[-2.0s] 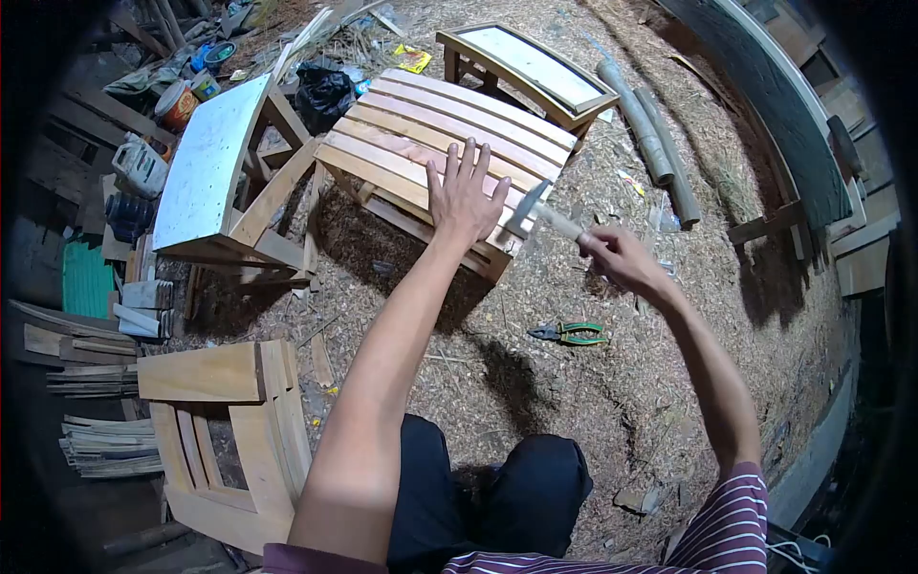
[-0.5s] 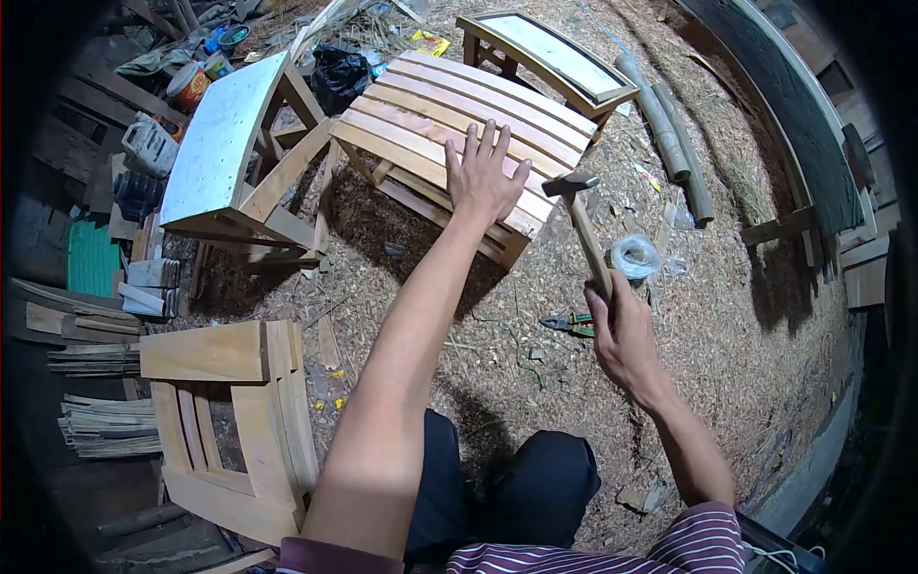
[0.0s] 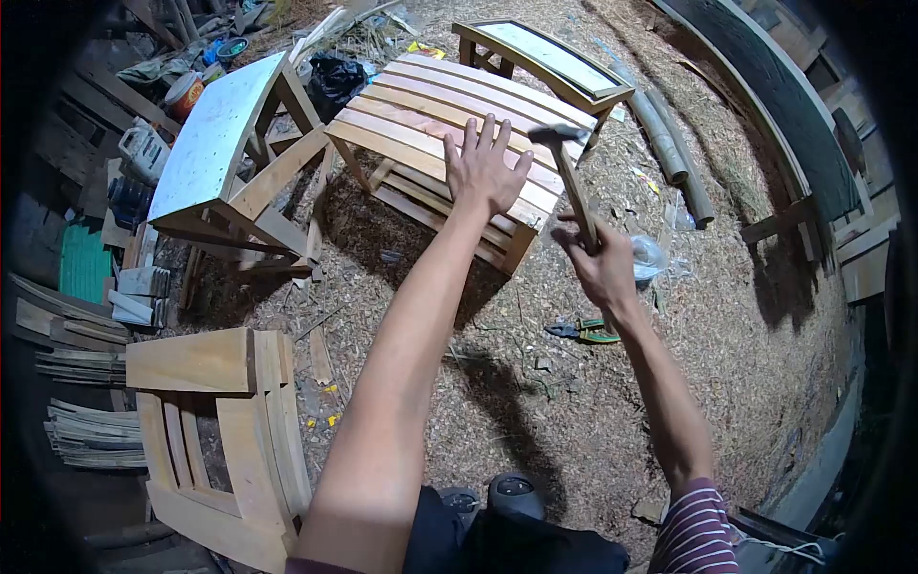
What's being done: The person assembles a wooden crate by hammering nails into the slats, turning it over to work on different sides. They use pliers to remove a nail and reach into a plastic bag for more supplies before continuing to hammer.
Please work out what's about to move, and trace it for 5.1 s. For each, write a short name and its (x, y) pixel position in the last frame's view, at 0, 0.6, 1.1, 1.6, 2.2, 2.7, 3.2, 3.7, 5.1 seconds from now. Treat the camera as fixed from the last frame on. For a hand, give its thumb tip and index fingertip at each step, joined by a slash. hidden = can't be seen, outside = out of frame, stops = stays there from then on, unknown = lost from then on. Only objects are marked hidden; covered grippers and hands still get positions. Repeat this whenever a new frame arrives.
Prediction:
wooden-handled hammer: (575, 194) (558, 182) (624, 300) (619, 316) (622, 335) stops
green-handled pliers: (581, 331) (581, 331) (581, 331) (578, 333) (580, 325) (564, 294) (557, 294) (543, 265) (589, 337)
right hand: (563, 232)/(567, 223) (546, 225)/(542, 211) (618, 311)/(626, 301) (603, 337)/(600, 320) (569, 356)/(551, 335) (577, 321)/(545, 296) (569, 335)/(535, 294) (553, 276)/(513, 267) (579, 363)/(582, 360)

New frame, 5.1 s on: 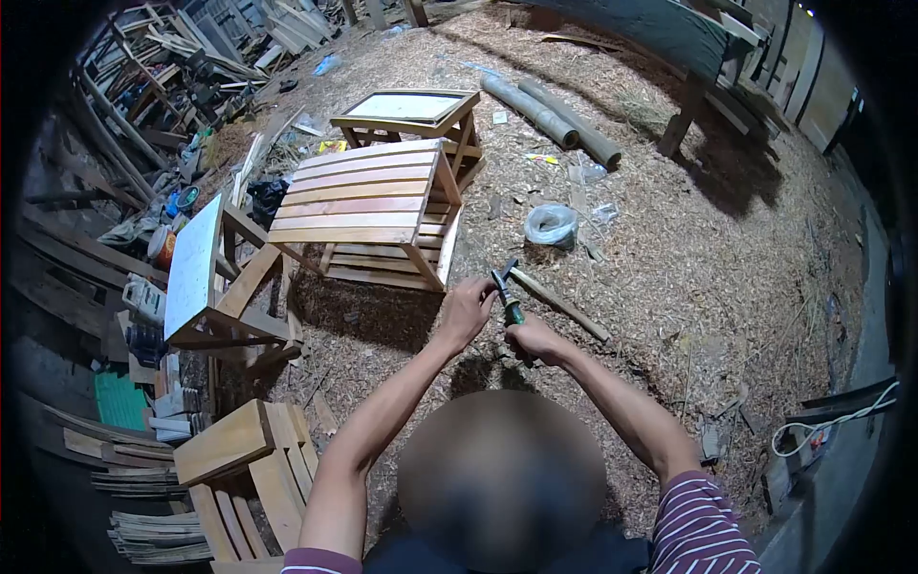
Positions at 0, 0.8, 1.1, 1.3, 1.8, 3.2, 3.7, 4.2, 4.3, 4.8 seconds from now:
green-handled pliers: (511, 307) (542, 344) stops
clear plastic bag of nails: (551, 225) (551, 225) (550, 225) (549, 225) (544, 247) (544, 255) stops
left hand: (495, 292)/(490, 283) (531, 250)/(536, 236) (539, 230)/(546, 224) (540, 233)/(545, 231) (540, 263)/(537, 267) (538, 262)/(538, 256) (536, 268)/(538, 262) (540, 273)/(538, 272) (542, 269)/(541, 266) (517, 264)/(516, 258)
right hand: (507, 332)/(510, 329) (561, 260)/(554, 251) (559, 232)/(549, 224) (555, 228)/(550, 227) (548, 261)/(554, 264) (549, 258)/(550, 255) (552, 258)/(547, 260) (555, 260)/(547, 255) (555, 264)/(547, 253) (554, 303)/(552, 293)

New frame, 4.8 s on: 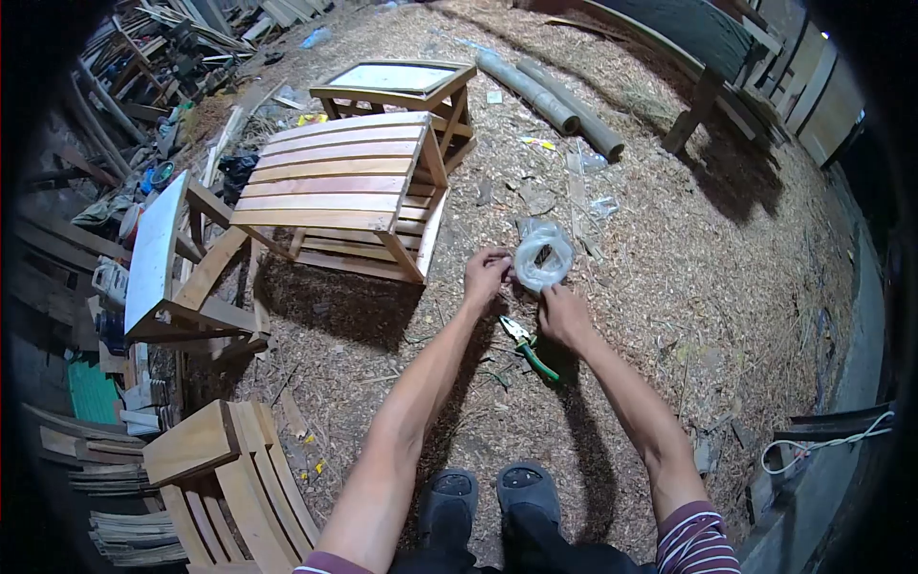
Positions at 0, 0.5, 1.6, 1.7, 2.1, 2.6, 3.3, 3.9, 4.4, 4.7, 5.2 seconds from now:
wooden-handled hammer: (541, 298) (525, 301) (479, 250) (491, 269) (478, 284) (485, 277) (415, 228) (410, 220) (418, 245) (418, 242) (422, 208)
left hand: (509, 258)/(508, 251) (443, 274)/(444, 255) (375, 217)/(377, 212) (375, 217)/(378, 211) (376, 217)/(378, 212) (377, 215)/(379, 210) (378, 226)/(377, 219) stops
right hand: (547, 304)/(545, 292) (517, 317)/(529, 311) (446, 266)/(458, 258) (460, 285)/(469, 278) (452, 302)/(461, 294) (463, 283)/(469, 275) (407, 250)/(429, 246) (414, 246)/(432, 250) (422, 271)/(438, 268) (417, 268)/(436, 264) (419, 239)/(438, 237)

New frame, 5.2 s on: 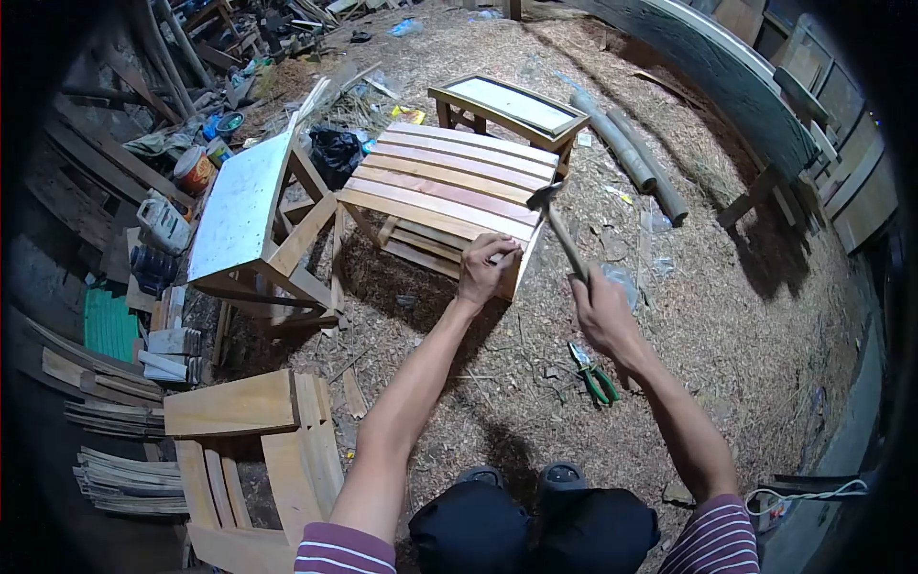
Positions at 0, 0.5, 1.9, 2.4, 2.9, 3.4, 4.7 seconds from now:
wooden-handled hammer: (571, 251) (567, 265) (560, 261) (560, 261) (557, 259) (570, 269) (552, 290)
left hand: (513, 251)/(513, 244) (503, 188)/(483, 167) (499, 188)/(482, 167) unknown
right hand: (574, 279)/(584, 279) (568, 281)/(576, 286) (569, 286)/(576, 285) (570, 287)/(577, 283) (565, 296)/(574, 296) (574, 294)/(581, 292) (566, 300)/(570, 295)

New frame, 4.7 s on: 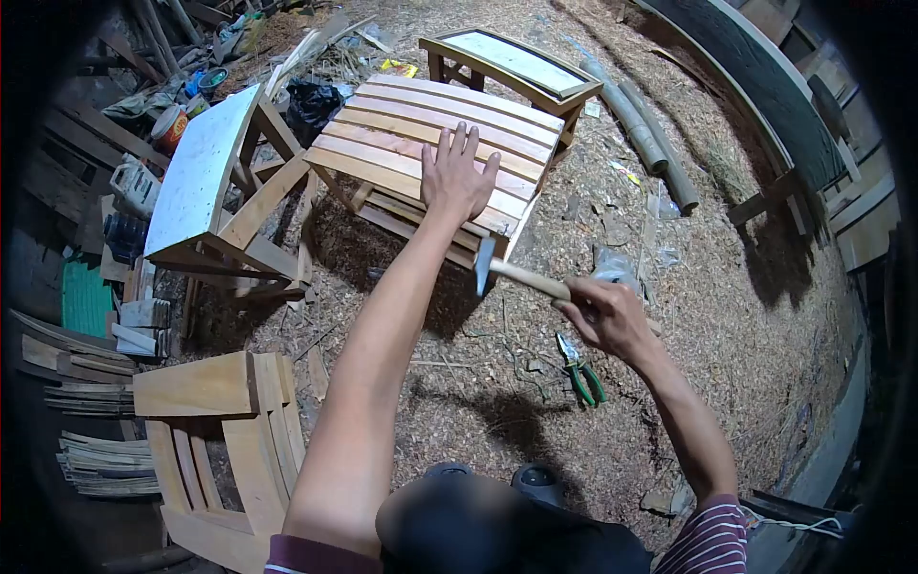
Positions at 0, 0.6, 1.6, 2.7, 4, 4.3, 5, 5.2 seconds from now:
wooden-handled hammer: (545, 286) (552, 275) (575, 250) (552, 273) (598, 239) (581, 269) (546, 295) (564, 266)
right hand: (561, 301)/(566, 293) (567, 294)/(574, 286) (571, 279)/(574, 293) (558, 295)/(563, 298) (583, 280)/(585, 277) (581, 300)/(587, 297) (562, 312)/(561, 304) (575, 287)/(577, 288)

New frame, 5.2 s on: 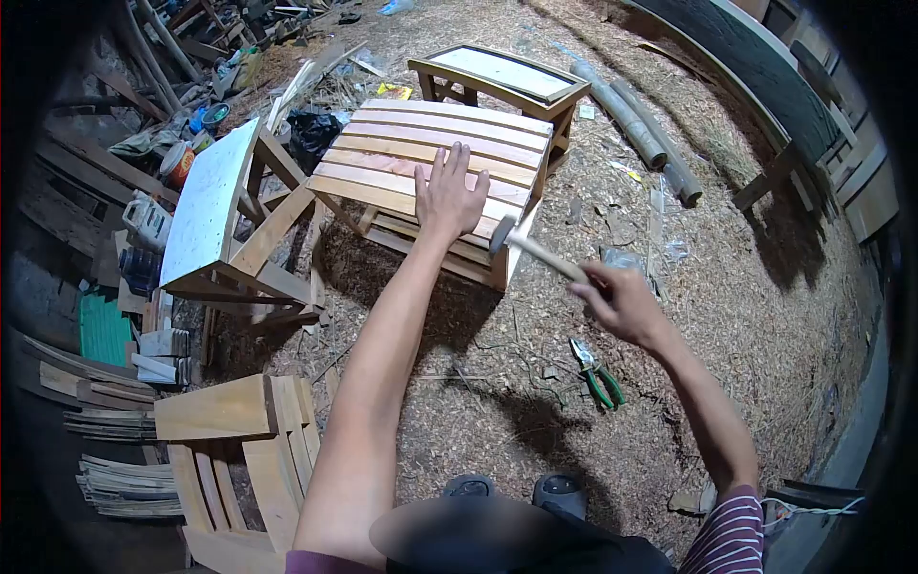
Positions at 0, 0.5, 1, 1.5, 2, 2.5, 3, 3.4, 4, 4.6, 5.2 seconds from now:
wooden-handled hammer: (562, 267) (570, 259) (571, 260) (566, 242) (549, 265) (581, 212) (545, 269) (561, 253) (558, 259) (581, 253) (576, 269)
right hand: (575, 286)/(578, 288) (581, 265)/(574, 285) (571, 276)/(571, 293) (569, 279)/(579, 281) (568, 297)/(576, 300) (583, 255)/(587, 256) (562, 297)/(569, 300) (568, 291)/(577, 295) (565, 287)/(571, 289) (568, 290)/(575, 289) (572, 293)/(580, 294)

